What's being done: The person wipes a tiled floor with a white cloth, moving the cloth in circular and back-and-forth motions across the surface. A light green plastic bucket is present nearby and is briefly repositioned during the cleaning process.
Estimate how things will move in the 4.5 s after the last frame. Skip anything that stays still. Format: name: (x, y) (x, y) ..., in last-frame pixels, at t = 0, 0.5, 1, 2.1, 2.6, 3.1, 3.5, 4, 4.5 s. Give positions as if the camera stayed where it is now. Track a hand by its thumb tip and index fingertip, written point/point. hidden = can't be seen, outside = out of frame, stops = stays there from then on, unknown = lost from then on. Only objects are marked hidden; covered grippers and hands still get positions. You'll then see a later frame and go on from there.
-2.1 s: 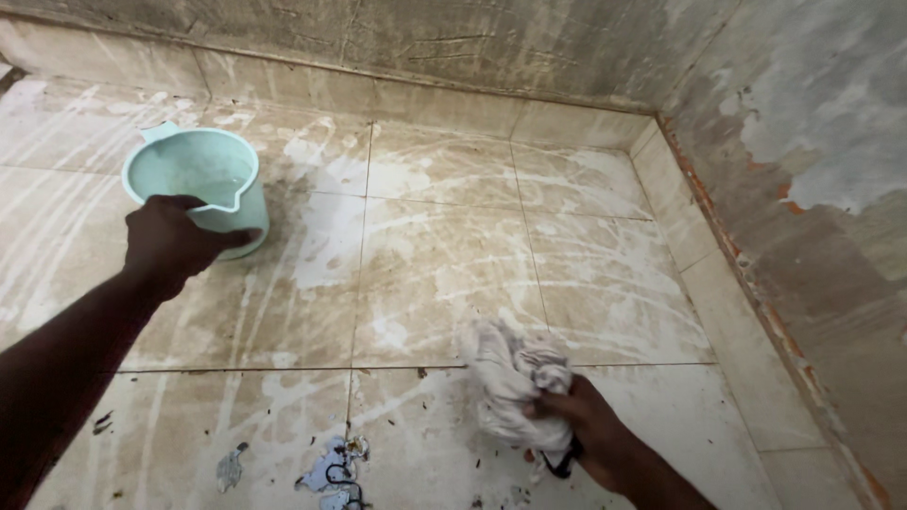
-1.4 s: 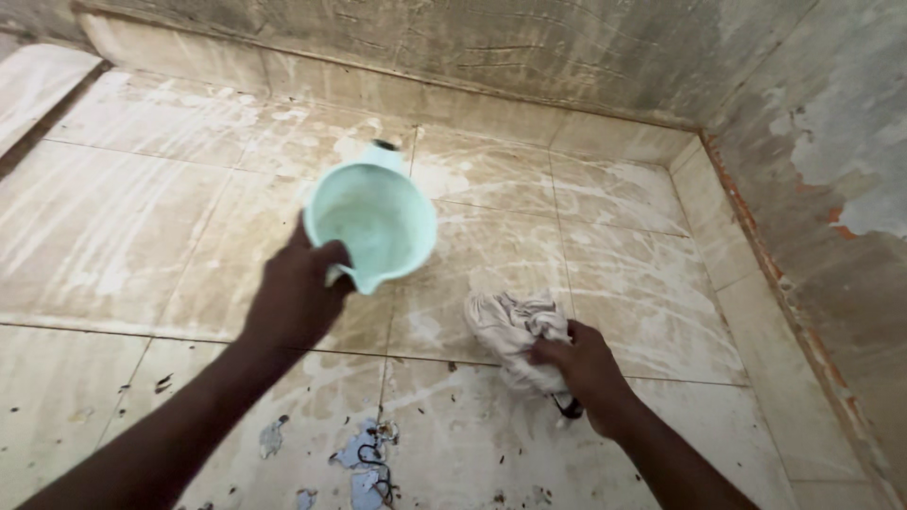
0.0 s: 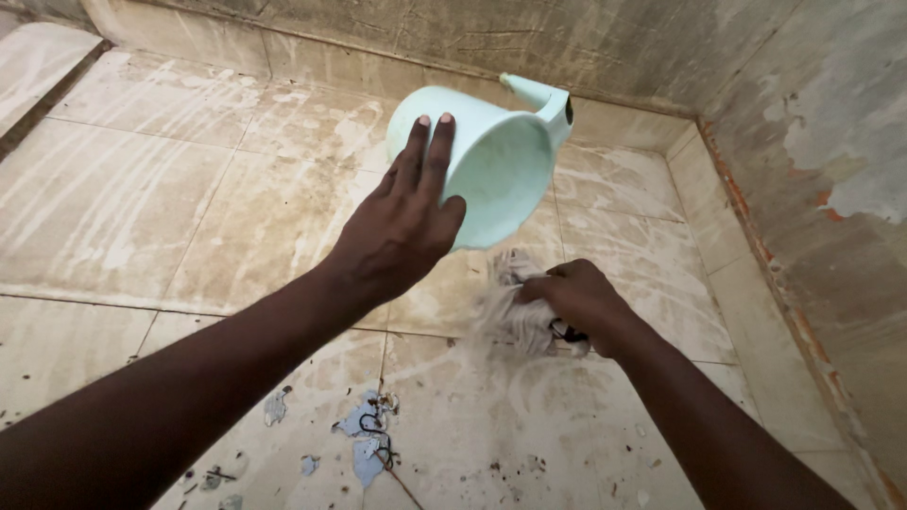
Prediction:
light green plastic bucket: (479, 163) (452, 166) (436, 202) (468, 436) (433, 391) (371, 208) (361, 193) stops
white cloth: (524, 309) (524, 301) (537, 316) (552, 322) (562, 326) (553, 365) (505, 366) (482, 367) (430, 374)
left hand: (447, 210)/(427, 207) (414, 219)/(395, 217) (399, 252)/(392, 238) (463, 438)/(407, 436) (405, 454)/(388, 415) (384, 256)/(346, 239) (378, 243)/(338, 224) (377, 242)/(338, 221) (378, 246)/(344, 209)
right hand: (522, 296)/(532, 304) (535, 293)/(540, 301) (553, 302)/(553, 312) (566, 314)/(566, 325) (577, 315)/(581, 317) (527, 369)/(549, 308) (492, 345)/(515, 324) (478, 329)/(496, 330) (421, 331)/(445, 321)

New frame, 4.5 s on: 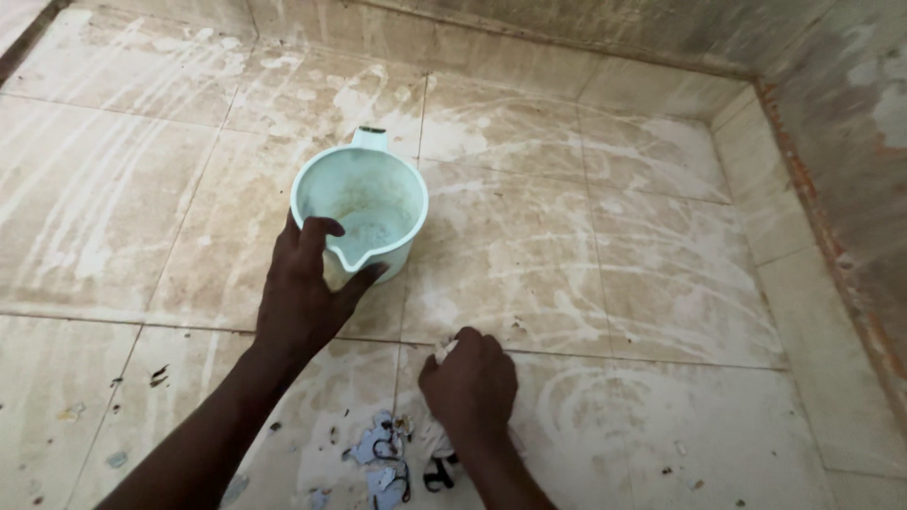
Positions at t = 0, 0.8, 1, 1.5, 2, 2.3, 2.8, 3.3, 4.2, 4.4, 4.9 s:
white cloth: (439, 411) (538, 430) (530, 436) (448, 421) (385, 433) (493, 454) (521, 471) (571, 399) hidden hidden (562, 347)
left hand: (378, 272)/(337, 230) (384, 357)/(374, 329) (390, 375)/(383, 351) (378, 394)/(377, 362) (333, 373)/(339, 350) (368, 383)/(369, 370) (467, 408)/(470, 410) (436, 378)/(428, 378) unknown
right hand: (429, 362)/(457, 348) (535, 388)/(558, 372) (530, 382)/(551, 373) (446, 373)/(479, 367) (374, 397)/(385, 379) (477, 410)/(483, 395) (510, 431)/(497, 410) (548, 364)/(590, 337) (516, 338)/(544, 294) (500, 320)/(533, 279) (543, 371)/(573, 324)

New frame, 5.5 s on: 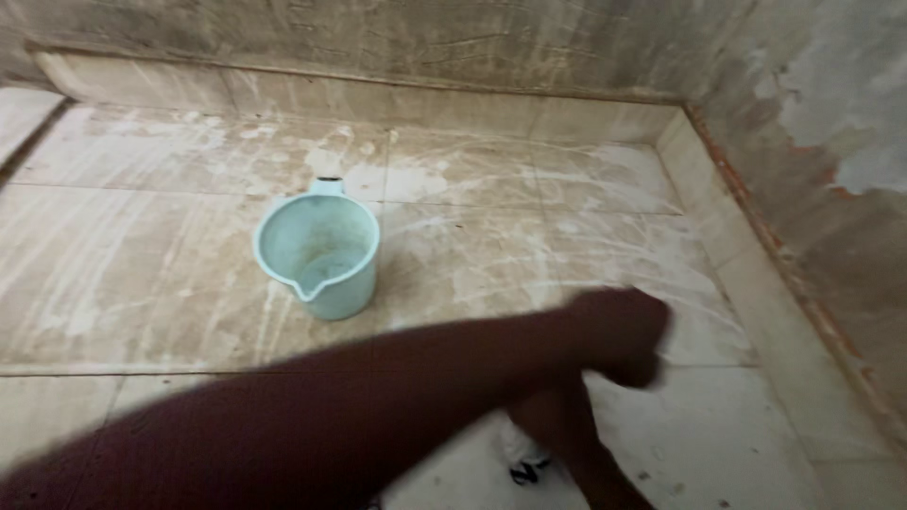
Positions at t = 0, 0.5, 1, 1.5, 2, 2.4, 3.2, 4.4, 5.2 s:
light green plastic bucket: (320, 252) (320, 252) (328, 249) (396, 248) (582, 271) (663, 271) (620, 270) stops
white cloth: (522, 446) (525, 357) (551, 315) (569, 343) (710, 306) (749, 334) (744, 339) (763, 481) (779, 402)
left hand: (640, 371)/(630, 350) (396, 252)/(378, 194) (360, 293)/(307, 198) (412, 295)/(370, 194) (603, 318)/(576, 213) (678, 316)/(687, 214) (731, 361)/(731, 292) (743, 500)/(731, 449) (758, 424)/(721, 366)
right hand: (492, 408)/(513, 334) (512, 354)/(518, 308) (536, 337)/(549, 262) (583, 361)/(541, 308) (725, 326)/(713, 258) (763, 359)/(759, 299) (769, 367)/(761, 300) outside/(775, 465) (834, 445)/(794, 371)

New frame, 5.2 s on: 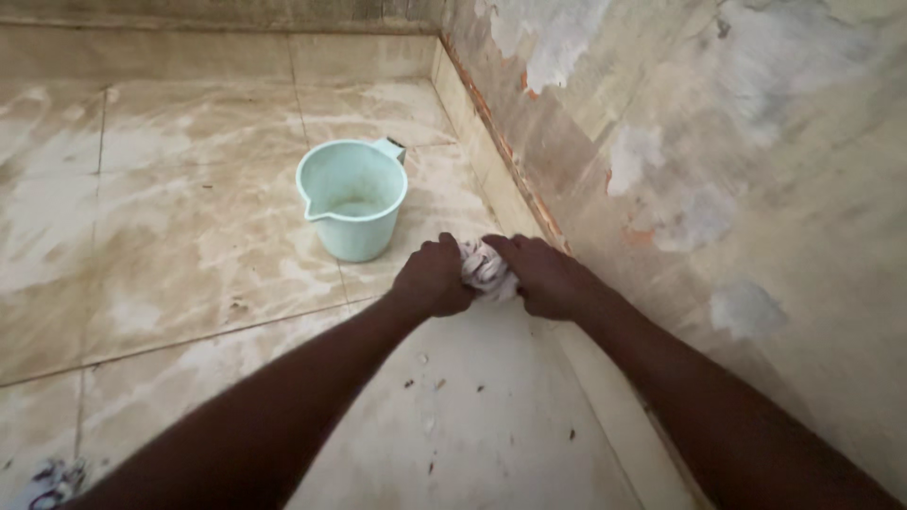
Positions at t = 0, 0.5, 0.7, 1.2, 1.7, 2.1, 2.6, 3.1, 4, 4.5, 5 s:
white cloth: (486, 271) (477, 243) (480, 255) (492, 321) (495, 412) (469, 276) (465, 238) (470, 248) (458, 331) (453, 351) (454, 354)
left hand: (476, 295)/(447, 254) (470, 274)/(455, 242) (467, 284)/(460, 253) (463, 344)/(466, 310) (466, 444)/(453, 409) (461, 304)/(429, 281) (449, 256)/(442, 219) (451, 268)/(453, 226) (432, 357)/(446, 303) (423, 377)/(440, 318) (429, 382)/(440, 324)
right hand: (524, 293)/(488, 240) (509, 245)/(494, 229) (515, 278)/(501, 243) (514, 354)/(513, 314) (523, 451)/(519, 412) (492, 290)/(480, 250) (500, 244)/(488, 227) (498, 269)/(482, 231) (496, 362)/(478, 309) (492, 380)/(477, 325) (478, 378)/(470, 346)

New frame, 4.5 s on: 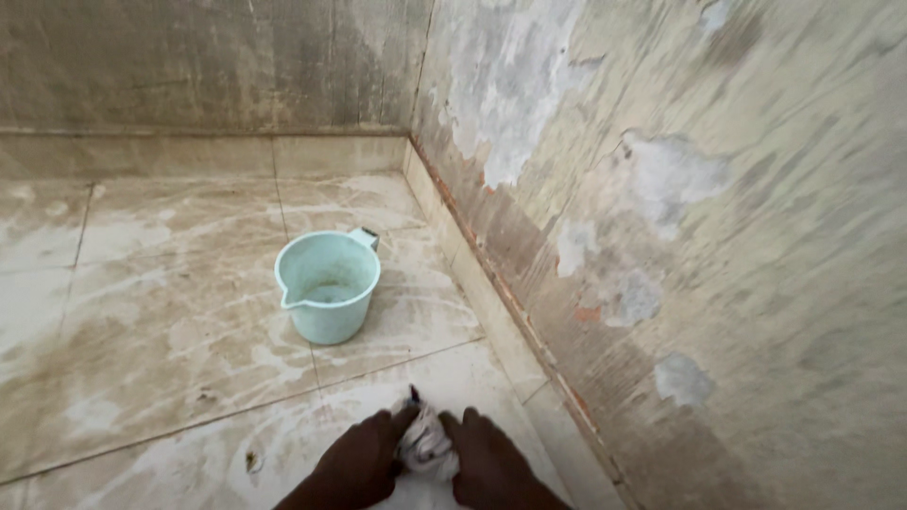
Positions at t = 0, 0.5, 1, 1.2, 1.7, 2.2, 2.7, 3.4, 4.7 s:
white cloth: (425, 443) (425, 448) (386, 353) (402, 328) (389, 333) (384, 355) (368, 447) outside (191, 371)
left hand: (395, 474)/(412, 410) (400, 481)/(411, 417) (374, 385)/(363, 332) (381, 361)/(373, 314) (367, 361)/(366, 320) (363, 389)/(368, 332) (349, 491)/(355, 432) outside (164, 398)/(172, 344)
right hand: (466, 473)/(449, 414) (450, 472)/(441, 438) (429, 359)/(398, 325) (438, 334)/(404, 304) (412, 361)/(390, 308) (388, 382)/(385, 339) (380, 482)/(374, 426) outside (218, 401)/(209, 341)

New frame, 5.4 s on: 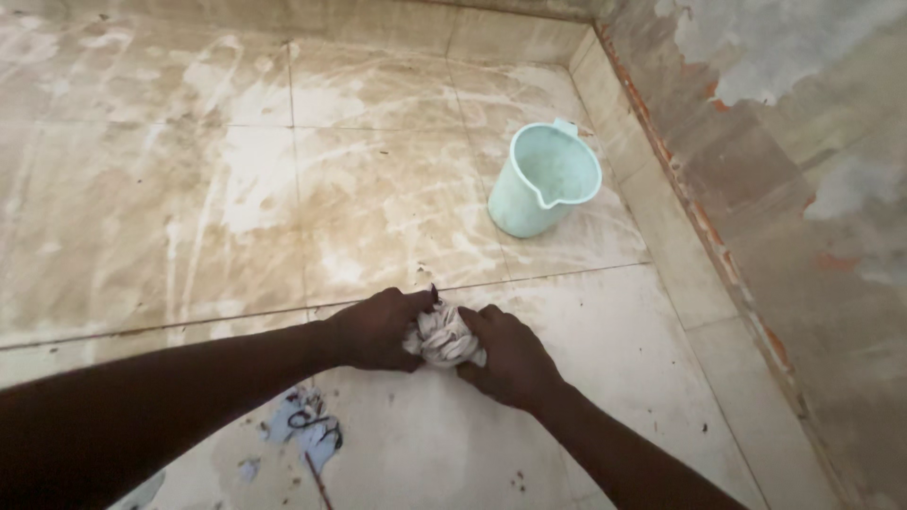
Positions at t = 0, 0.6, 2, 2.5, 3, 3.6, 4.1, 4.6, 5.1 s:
white cloth: (444, 334) (396, 450) (321, 248) (314, 269) (295, 348) (266, 454) (253, 420) (167, 234) (174, 247)
left hand: (416, 368)/(432, 313) (349, 504)/(366, 426) (306, 291)/(290, 239) (305, 313)/(286, 260) (278, 398)/(265, 323) outside/(232, 416) (215, 490)/(208, 414) (143, 281)/(106, 219) (172, 288)/(137, 245)
right hand: (459, 372)/(454, 320) (429, 493)/(407, 417) (329, 280)/(321, 226) (329, 301)/(317, 252) (305, 386)/(302, 323) (292, 495)/(274, 415) (265, 470)/(261, 399) (201, 267)/(193, 199) (208, 273)/(167, 209)

